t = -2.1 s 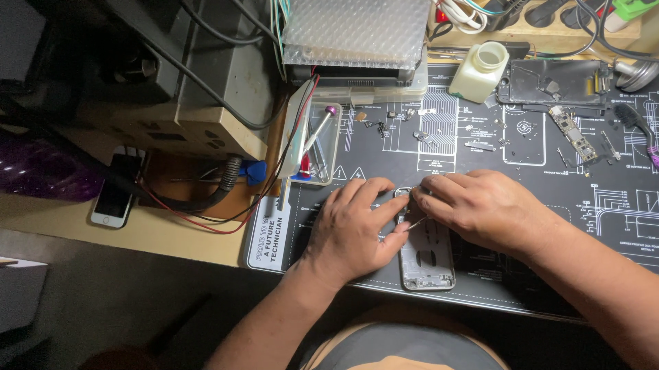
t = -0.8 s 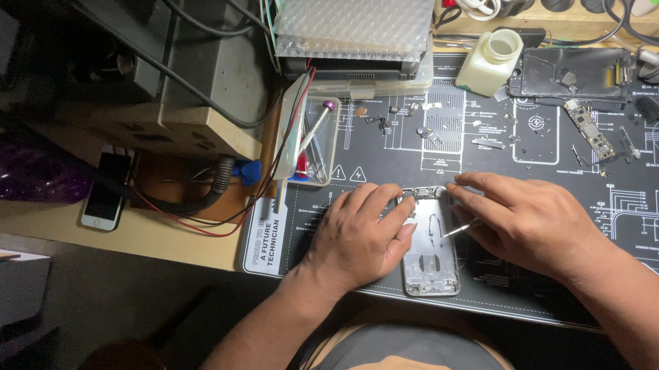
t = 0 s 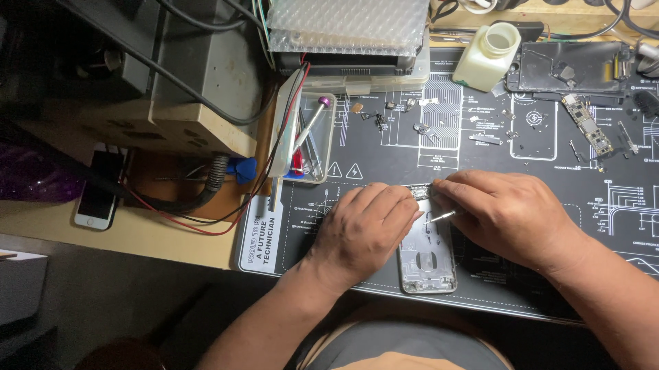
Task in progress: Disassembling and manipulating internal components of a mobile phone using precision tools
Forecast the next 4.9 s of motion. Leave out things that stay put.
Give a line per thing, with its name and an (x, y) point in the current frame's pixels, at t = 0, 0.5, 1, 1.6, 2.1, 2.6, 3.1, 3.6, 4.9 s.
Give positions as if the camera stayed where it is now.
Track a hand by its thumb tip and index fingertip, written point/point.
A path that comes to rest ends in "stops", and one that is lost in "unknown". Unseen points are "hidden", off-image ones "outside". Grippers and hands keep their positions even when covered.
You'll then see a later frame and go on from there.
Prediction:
silver precision screwdriver with dark cap: (446, 216) (443, 215) (440, 222) (438, 224) (444, 217) (454, 218) (446, 234) (451, 238) (442, 237)
left hand: (420, 207)/(408, 211) (399, 201)/(413, 199) (406, 216)/(409, 207) (408, 207)/(406, 212) (406, 208)/(400, 217) (408, 206)/(401, 212) (404, 214)/(409, 207) (407, 213)/(410, 201) (409, 215)/(419, 189)
right hand: (452, 200)/(439, 185) (449, 207)/(439, 190) (455, 208)/(448, 196) (453, 200)/(443, 191) (451, 198)/(459, 203) (446, 205)/(444, 188) (451, 212)/(436, 193) (458, 213)/(440, 193) (455, 221)/(431, 187)

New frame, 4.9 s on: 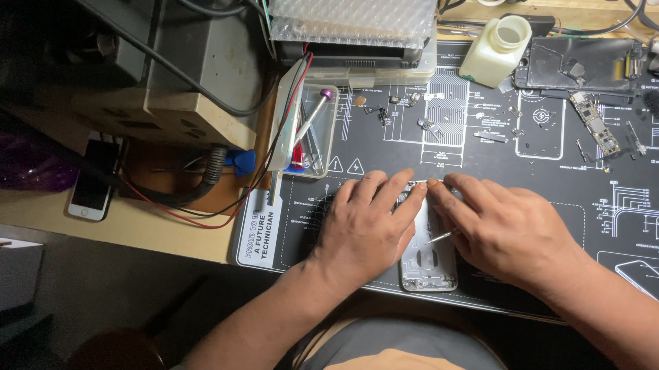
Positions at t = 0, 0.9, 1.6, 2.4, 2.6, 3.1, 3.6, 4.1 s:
silver precision screwdriver with dark cap: (444, 236) (452, 239) (439, 246) (435, 238) (437, 238) (442, 244) (424, 231) (426, 233)
left hand: (411, 213)/(422, 187) (410, 209)/(411, 187) (410, 205)/(410, 184) (407, 215)/(411, 186) (406, 213)/(407, 199) stops
right hand: (458, 220)/(434, 185) (461, 220)/(445, 194) (453, 222)/(425, 200) (448, 223)/(428, 198) (451, 216)/(424, 195) (454, 220)/(431, 199) (438, 211)/(418, 185) (437, 207)/(417, 188)

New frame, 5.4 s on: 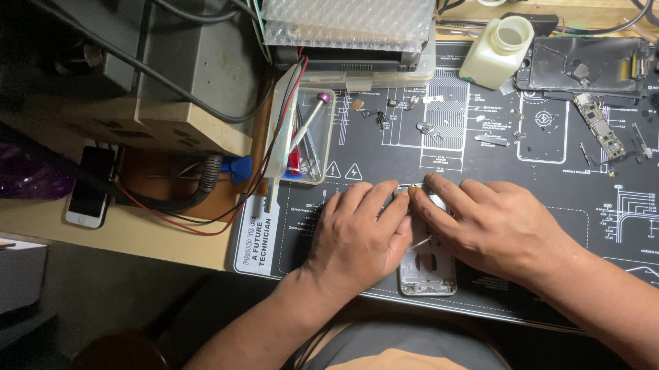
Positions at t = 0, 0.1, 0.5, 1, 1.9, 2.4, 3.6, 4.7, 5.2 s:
silver precision screwdriver with dark cap: (423, 242) (427, 241) (425, 241) (432, 241) (424, 240) (432, 239) (435, 237) (428, 254) (432, 256)
left hand: (403, 219)/(405, 196) (403, 219)/(404, 199) (403, 218)/(404, 197) (404, 218)/(403, 197) (406, 221)/(406, 193) (415, 245)/(407, 222) (410, 225)/(407, 215) (388, 216)/(402, 208) (404, 225)/(409, 210)
right hand: (438, 213)/(417, 194) (443, 217)/(419, 196) (445, 212)/(417, 196) (446, 215)/(418, 194) (441, 212)/(421, 192) (449, 219)/(419, 192) (450, 225)/(421, 194) (431, 241)/(406, 207) (448, 231)/(412, 209)

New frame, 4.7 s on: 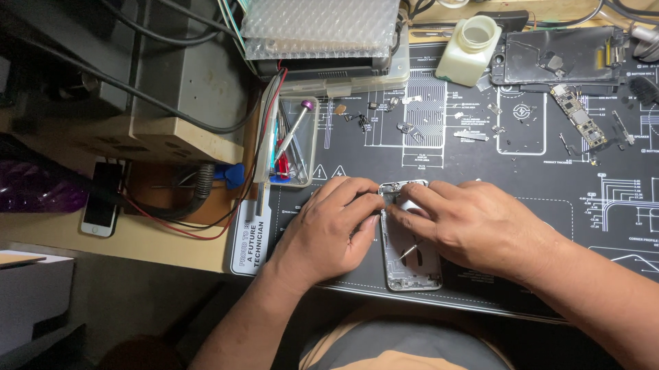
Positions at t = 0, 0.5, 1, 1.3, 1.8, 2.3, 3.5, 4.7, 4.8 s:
silver phone rear housing: (410, 236) (410, 235) (410, 237) (410, 237) (413, 234) (436, 233) (416, 179) (422, 177) (423, 176)
silver precision screwdriver with dark cap: (411, 251) (417, 252) (409, 240) (432, 242) (597, 80) (580, 137) (512, 217) (588, 154) (588, 159)
slim black pry tool with metal tip: hidden hidden hidden hidden (515, 229) (515, 229) (504, 215) (542, 226) (542, 226)
left hand: (367, 215)/(379, 206) (382, 222)/(386, 208) (380, 221)/(386, 206) (380, 222)/(386, 208) (458, 281)/(385, 193) (414, 271)/(455, 196) (421, 210)/(456, 159) (434, 204)/(450, 198) (435, 203)/(449, 198)
right hand: (414, 238)/(388, 205) (431, 227)/(394, 207) (411, 240)/(392, 193) (444, 217)/(405, 188) (579, 104)/(614, 57) (579, 131)/(577, 103) (507, 239)/(535, 229) (566, 170)/(534, 179) (568, 176)/(535, 180)

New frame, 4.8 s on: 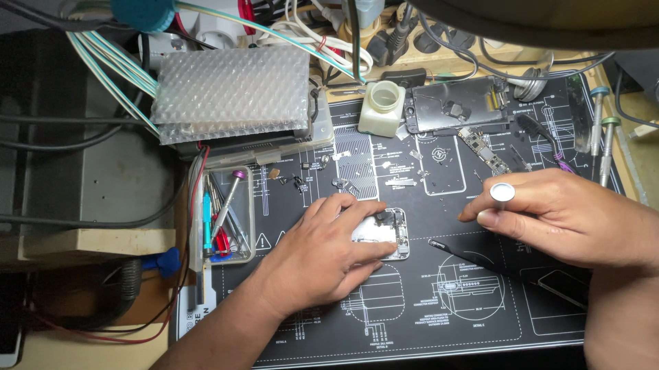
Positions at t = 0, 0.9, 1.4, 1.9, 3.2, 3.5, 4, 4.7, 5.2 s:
silver precision screwdriver with dark cap: (500, 199) (535, 160) (502, 163) (484, 168) (462, 203) (458, 204) (457, 205) (464, 206) (466, 199)
left hand: (380, 260)/(392, 253) (379, 262)/(396, 251) (369, 259)/(366, 256) (367, 256)/(365, 248) (409, 258)/(393, 226) (396, 246)/(380, 250) (390, 238)/(383, 246) (396, 238)/(393, 240) (403, 245)/(400, 241)
right hand: (488, 219)/(463, 221) (510, 175)/(507, 180) (480, 188)/(477, 177) (466, 189)/(462, 175) (442, 225)/(432, 216) (437, 225)/(429, 218) (436, 225)/(428, 218) (441, 227)/(444, 219) (445, 210)/(463, 218)

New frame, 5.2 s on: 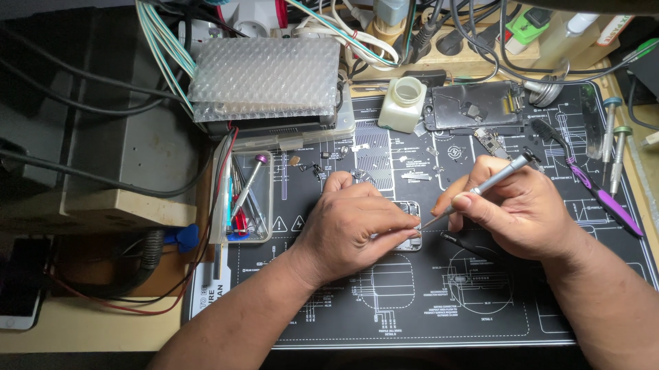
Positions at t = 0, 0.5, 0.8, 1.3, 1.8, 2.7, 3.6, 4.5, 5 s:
silver precision screwdriver with dark cap: (482, 188) (479, 189) (479, 189) (484, 189) (456, 221) (449, 223) (444, 247) (425, 237) hidden
left hand: (418, 230)/(415, 226) (414, 228)/(408, 234) (414, 229)/(408, 234) (409, 227)/(407, 230) (399, 251)/(402, 252) (399, 252)/(406, 251) (399, 252)/(404, 251) (397, 252)/(403, 252) (399, 253)/(407, 248)
right hand: (461, 198)/(478, 207) (455, 199)/(470, 211) (456, 200)/(466, 210) (463, 200)/(487, 206) (435, 238)/(432, 233) (429, 240)/(425, 233) (425, 261)/(425, 243) (427, 251)/(436, 201) (418, 266)/(417, 248)

